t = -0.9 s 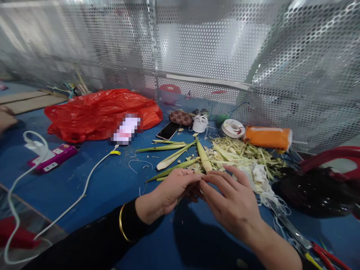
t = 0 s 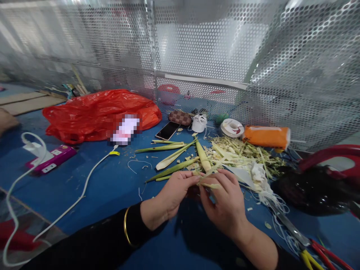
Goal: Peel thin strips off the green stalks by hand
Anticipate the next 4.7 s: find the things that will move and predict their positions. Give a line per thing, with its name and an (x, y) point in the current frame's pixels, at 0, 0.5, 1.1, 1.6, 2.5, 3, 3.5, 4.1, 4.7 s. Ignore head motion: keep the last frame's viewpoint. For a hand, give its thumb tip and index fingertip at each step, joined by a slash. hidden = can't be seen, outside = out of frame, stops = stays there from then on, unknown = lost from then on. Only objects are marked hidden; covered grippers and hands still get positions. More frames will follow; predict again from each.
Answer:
pale green interlaced leaf strips: (204, 183) (204, 179) (196, 175) (199, 180) (202, 177) stops
left hand: (207, 178)/(209, 181) (206, 175)/(207, 182) (196, 168)/(196, 170) (206, 182)/(205, 188) (207, 184)/(207, 186) (208, 187)/(208, 189) (202, 174)/(202, 181) (205, 180)/(205, 185) (205, 181)/(203, 184)
right hand: (203, 185)/(199, 187) (207, 176)/(204, 180) (212, 178)/(202, 172) (208, 176)/(207, 180) (208, 176)/(208, 182) (209, 174)/(209, 181) (221, 176)/(215, 177) (217, 176)/(212, 170) (212, 175)/(215, 184)

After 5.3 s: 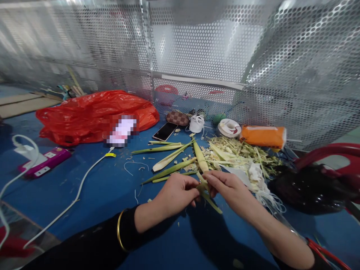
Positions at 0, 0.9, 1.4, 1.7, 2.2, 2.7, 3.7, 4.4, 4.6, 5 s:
pale green interlaced leaf strips: (203, 188) (208, 204) (211, 212) (203, 186) (198, 174) (199, 170) (191, 168) (188, 167) (195, 170) (203, 183)
left hand: (200, 193)/(204, 200) (204, 211)/(204, 217) (215, 219)/(208, 222) (208, 189)/(204, 193) (201, 174)/(198, 180) (206, 170)/(206, 174) (196, 165)/(198, 169) (195, 162)/(193, 164) (197, 169)/(196, 167) (206, 179)/(201, 188)
right hand: (205, 178)/(202, 185) (203, 177)/(205, 184) (196, 182)/(199, 191) (207, 175)/(205, 184) (213, 166)/(212, 162) (194, 183)/(192, 184) (191, 198)/(201, 209) (191, 198)/(195, 208) (207, 172)/(203, 170) (207, 174)/(210, 180)

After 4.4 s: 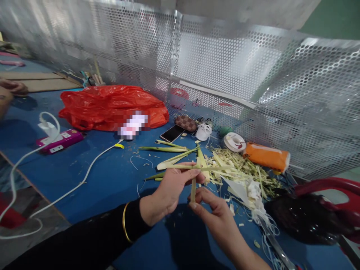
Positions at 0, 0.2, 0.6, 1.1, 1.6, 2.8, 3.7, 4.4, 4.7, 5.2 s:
pale green interlaced leaf strips: (195, 171) (199, 175) (206, 189) (207, 195) (207, 204) (203, 190) (202, 192) (202, 178) stops
left hand: (202, 168)/(200, 169) (203, 175)/(201, 172) (209, 186)/(203, 193) (213, 198)/(207, 201) (213, 208)/(207, 215) (206, 182)/(205, 194) (211, 193)/(207, 202) (207, 180)/(211, 181) (205, 179)/(210, 181) (208, 183)/(206, 179)
right hand: (192, 201)/(195, 211) (211, 180)/(206, 177) (211, 182)/(212, 187) (209, 182)/(210, 190) (209, 185)/(206, 187) (210, 179)/(207, 188) (210, 181)/(210, 188) (201, 190)/(199, 200) (200, 191)/(200, 202) (213, 181)/(212, 181)

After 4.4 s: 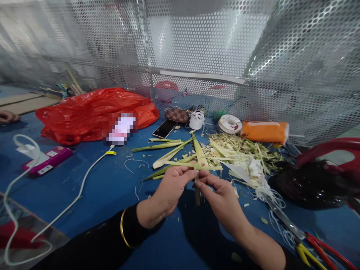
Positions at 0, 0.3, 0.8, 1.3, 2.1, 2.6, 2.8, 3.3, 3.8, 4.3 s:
pale green interlaced leaf strips: (197, 170) (196, 170) (195, 167) (196, 172) (197, 172) (198, 175) (199, 180) (203, 185) (206, 199) (207, 202)
left hand: (201, 171)/(207, 170) (199, 170)/(205, 170) (202, 174)/(201, 169) (202, 170)/(198, 170) (205, 174)/(199, 174) (201, 168)/(196, 178) (203, 170)/(199, 183) (209, 186)/(207, 193) (211, 196)/(203, 210) (211, 198)/(205, 211)
right hand: (197, 181)/(198, 191) (197, 182)/(198, 194) (208, 170)/(208, 170) (206, 176)/(209, 187) (202, 178)/(203, 188) (204, 172)/(201, 180) (204, 171)/(203, 176) (204, 172)/(206, 178) (198, 180)/(202, 186) (198, 179)/(208, 186)

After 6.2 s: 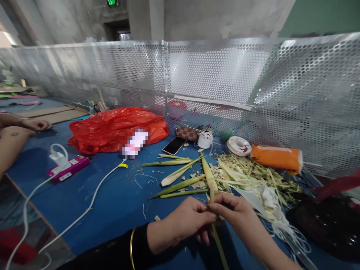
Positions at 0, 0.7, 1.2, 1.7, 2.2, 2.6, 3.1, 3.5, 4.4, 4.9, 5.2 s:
pale green interlaced leaf strips: (213, 222) (210, 204) (213, 208) (205, 193) (204, 192) (202, 187) (207, 192) (206, 193) (213, 202) (213, 207) (214, 208)
left hand: (221, 217)/(213, 230) (213, 194)/(216, 209) (219, 208)/(217, 216) (214, 198)/(214, 197) (206, 192)/(207, 196) (208, 190)/(212, 186) (214, 194)/(218, 194) (211, 194)/(217, 198) (220, 210)/(221, 212) (225, 209)/(220, 217) (225, 211)/(221, 217)
right hand: (210, 204)/(212, 212) (226, 186)/(224, 197) (214, 195)/(218, 204) (218, 192)/(214, 193) (216, 199)/(220, 213) (223, 198)/(221, 198) (203, 205)/(199, 213) (204, 207)/(203, 220) (216, 192)/(215, 200) (215, 195)/(219, 206) (216, 194)/(219, 205)

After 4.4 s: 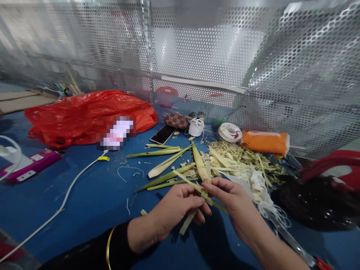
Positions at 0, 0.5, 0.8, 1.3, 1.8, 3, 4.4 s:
pale green interlaced leaf strips: (202, 194) (202, 198) (203, 199) (202, 197) (205, 199) (196, 187) (197, 188)
left hand: (209, 201)/(210, 203) (215, 200)/(209, 207) (215, 202)/(210, 207) (210, 195)/(208, 202) (210, 202)/(209, 204) (196, 177)/(202, 190) (201, 186)/(201, 187)
right hand: (205, 182)/(205, 191) (205, 185)/(208, 196) (205, 184)/(209, 195) (205, 184)/(208, 194) (215, 176)/(210, 177) (219, 176)/(217, 184) (206, 189)/(201, 197)

